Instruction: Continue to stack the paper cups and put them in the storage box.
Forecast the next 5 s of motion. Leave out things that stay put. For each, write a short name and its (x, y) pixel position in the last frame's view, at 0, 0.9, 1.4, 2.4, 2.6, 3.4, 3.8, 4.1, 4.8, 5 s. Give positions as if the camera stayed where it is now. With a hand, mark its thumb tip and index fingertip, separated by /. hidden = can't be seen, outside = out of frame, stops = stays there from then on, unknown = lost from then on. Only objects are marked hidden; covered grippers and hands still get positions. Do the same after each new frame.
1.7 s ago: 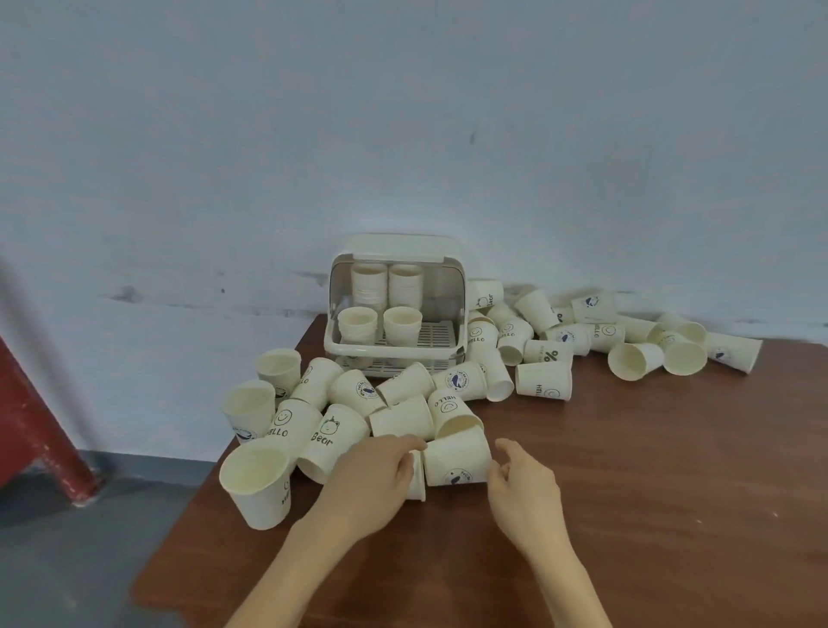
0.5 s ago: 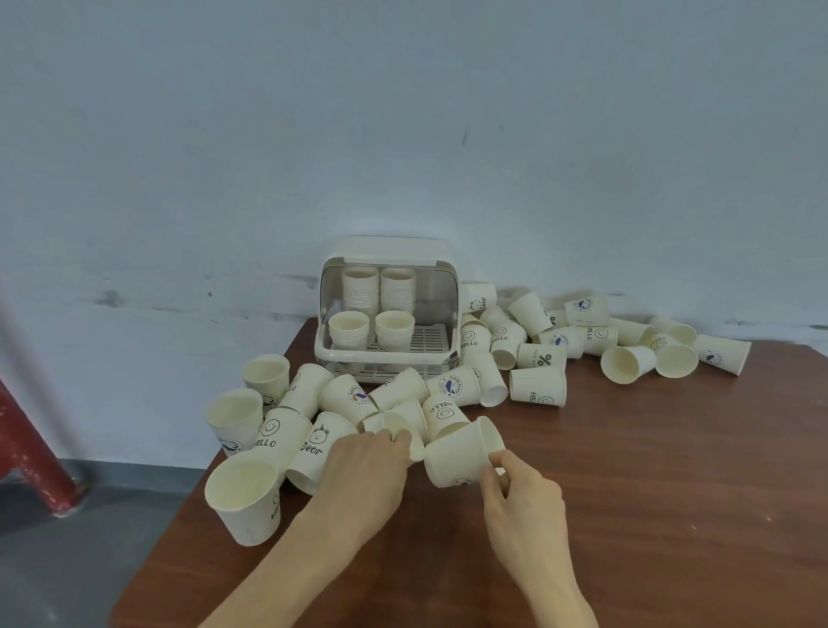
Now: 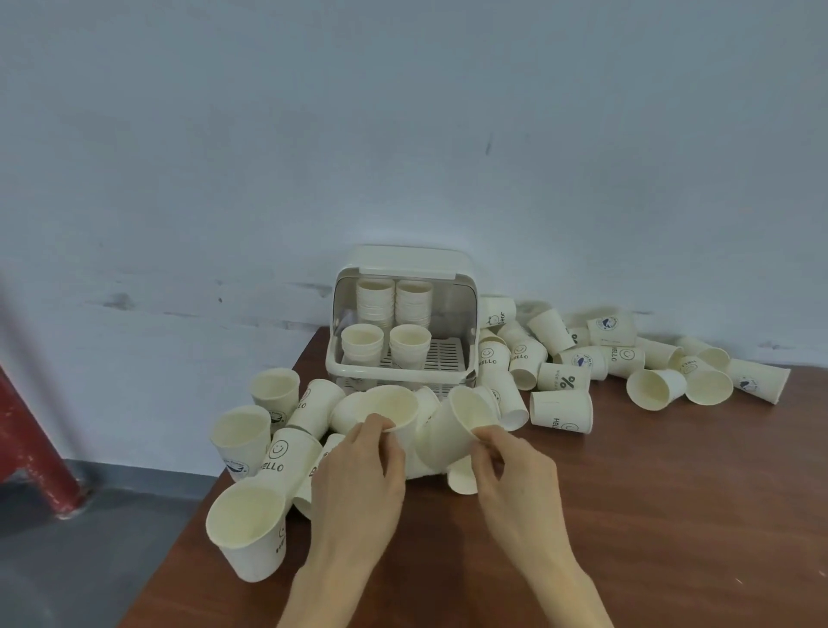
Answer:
white paper cup: (388, 414) (392, 381) (371, 320) (365, 340) stops
white paper cup with blue logo: (455, 427) (414, 334) (413, 339) stops
left hand: (391, 432)/(397, 428) (394, 394)/(402, 389) (369, 326)/(378, 332) (363, 343)/(365, 345) (366, 340)/(368, 339) (441, 388)/(445, 363) (488, 373)/(495, 354) (526, 374)/(534, 354) (587, 403)/(605, 388) (581, 403)/(588, 395)
right hand: (475, 444)/(463, 436) (433, 339)/(428, 343) (430, 352)/(424, 350) (447, 358)/(433, 346) (449, 358)/(436, 345) (490, 402)/(480, 372) (510, 381)/(500, 357) (541, 373)/(536, 350) (644, 383)/(637, 380) (653, 399)/(649, 386)

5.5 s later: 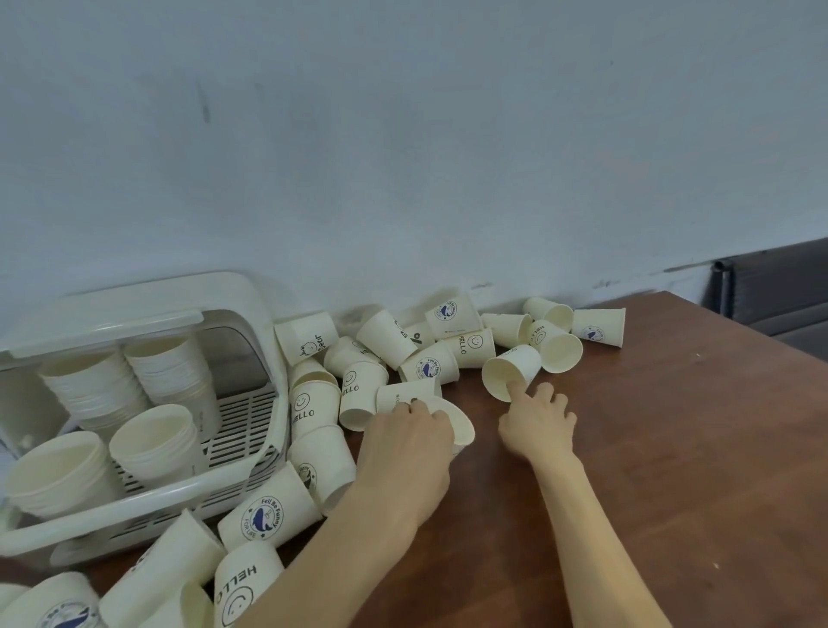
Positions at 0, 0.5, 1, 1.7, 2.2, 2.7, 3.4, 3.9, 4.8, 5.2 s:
paper cup with HELLO smiley: (446, 427) (436, 438) (353, 404) (187, 456) (25, 438) (15, 420) (73, 457) (36, 468) (29, 476) (29, 476)
paper cup with bear drawing: (511, 372) (503, 359) (472, 328) (310, 370) (179, 427) (133, 432) (139, 397) (128, 416) (122, 448) (122, 448)
left hand: (441, 432)/(438, 418) (420, 432)/(415, 434) (327, 423)/(331, 419) (149, 492)/(159, 502) outside outside (17, 510)/(55, 474) (27, 507)/(37, 472) (10, 622)/(49, 545) outside
right hand: (512, 413)/(514, 389) (516, 404)/(513, 401) (484, 343)/(482, 349) (318, 402)/(314, 395) (174, 458)/(175, 451) (131, 459)/(129, 460) (141, 411)/(151, 419) (131, 409)/(159, 419) (151, 511)/(134, 475) outside/(139, 604)

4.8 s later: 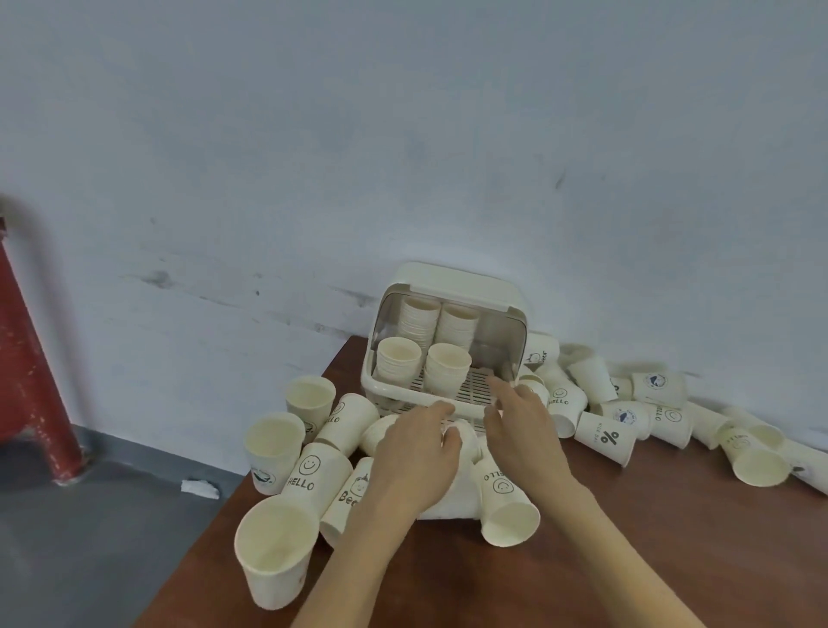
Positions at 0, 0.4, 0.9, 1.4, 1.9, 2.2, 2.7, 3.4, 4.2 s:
paper cup with bear drawing: (349, 500) (349, 500) (349, 500) (349, 500) (383, 497) (404, 536) (413, 534) (400, 450) (397, 406)
white paper cup: (454, 495) (454, 495) (454, 495) (454, 495) (454, 495) (447, 488) (454, 489) (461, 427) (444, 359)
left hand: (454, 420)/(458, 396) (454, 464)/(458, 436) (414, 490)/(421, 462) (397, 455)/(397, 441) (407, 459)/(395, 455) (429, 479)/(410, 486) (421, 493)/(407, 511) (402, 463)/(401, 465) (396, 413)/(399, 418)
right hand: (495, 406)/(485, 383) (507, 486)/(502, 447) (485, 537)/(477, 496) (485, 544)/(475, 501) (487, 512)/(479, 476) (483, 478)/(487, 496) (481, 481)/(473, 492) (478, 420)/(471, 421) (455, 361)/(456, 371)

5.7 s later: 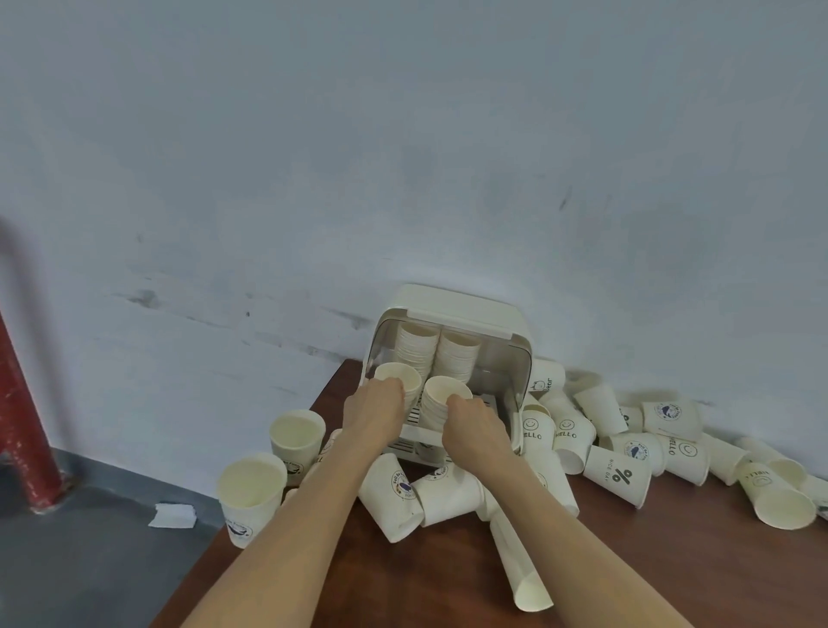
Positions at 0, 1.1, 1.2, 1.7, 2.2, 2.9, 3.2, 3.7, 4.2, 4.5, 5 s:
paper cup with HELLO smiley: (523, 562) (523, 562) (523, 562) (523, 562) (523, 562) (515, 537) (437, 509) (335, 489) (332, 508) (351, 511) (378, 489)
white paper cup with blue logo: (391, 496) (391, 496) (391, 496) (391, 496) (391, 496) (391, 496) (391, 496) (395, 520) (413, 529) (423, 540) (471, 365)
left hand: (393, 392)/(395, 389) (532, 450)/(524, 423) (540, 462)/(532, 430) (529, 522)/(550, 497) (504, 587)/(532, 555) (497, 553)/(508, 546) (431, 543)/(446, 539) (335, 525)/(353, 518) (333, 539)/(348, 531) (352, 534)/(368, 521) (377, 499)/(391, 491)
right hand: (460, 420)/(455, 421) (583, 487)/(573, 456) (592, 498)/(583, 467) (612, 537)/(607, 496) (608, 555)/(600, 511) (574, 537)/(562, 500) (473, 495)/(455, 465) (375, 484)/(367, 441) (402, 509)/(413, 485) (428, 513)/(439, 526) (479, 376)/(470, 384)

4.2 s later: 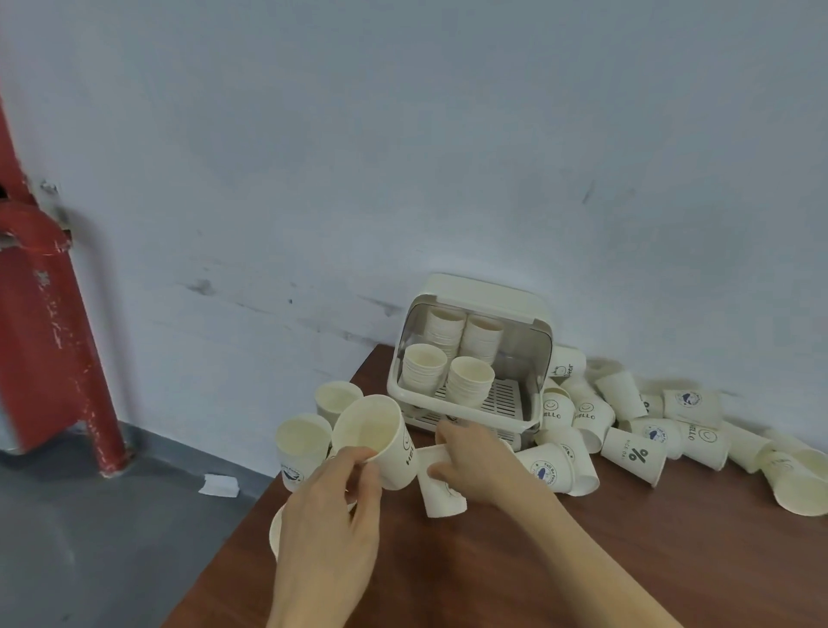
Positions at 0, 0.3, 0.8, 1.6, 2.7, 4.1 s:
paper cup with HELLO smiley: (376, 440) (390, 445) (413, 431) (405, 399) (427, 357) (428, 362)
white paper cup with blue logo: (440, 480) (447, 488) (494, 340) (467, 374) stops
left hand: (376, 468)/(389, 460) (391, 467)/(404, 457) (411, 441)/(423, 436) (399, 396)/(406, 393) (418, 355)/(420, 361) (612, 473)/(608, 435)
right hand: (431, 464)/(440, 445) (453, 468)/(463, 479) (500, 351)/(493, 359) (486, 384)/(481, 387) (478, 404)/(477, 387) (641, 482)/(637, 462)

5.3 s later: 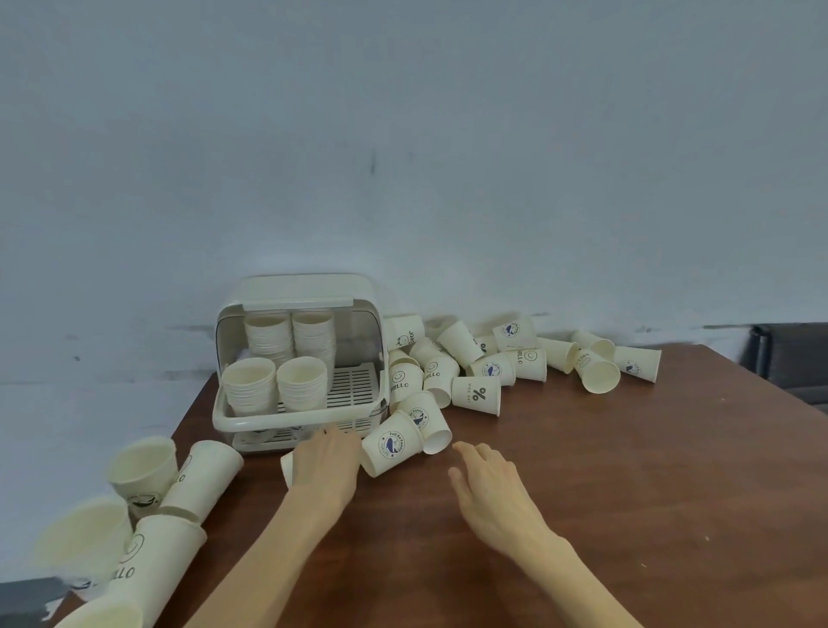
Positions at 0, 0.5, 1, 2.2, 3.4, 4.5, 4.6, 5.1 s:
white paper cup: (298, 465) (331, 439) (323, 474) (234, 327) (241, 373) (249, 382) stops
white paper cup with blue logo: (391, 444) (391, 444) (382, 444) (331, 457) (291, 353) (303, 378) stops
left hand: (336, 461)/(344, 445) (324, 450)/(327, 431) (314, 467)/(317, 465) (213, 334)/(223, 340) (235, 386)/(227, 361) (298, 425)/(295, 392) (311, 429)/(307, 397) (379, 477)/(370, 436)
right hand: (454, 460)/(451, 439) (411, 453)/(410, 437) (393, 430)/(404, 428) (355, 448)/(347, 453) (306, 350)/(303, 353) (347, 409)/(337, 393) (367, 412)/(359, 392) (492, 450)/(474, 425)

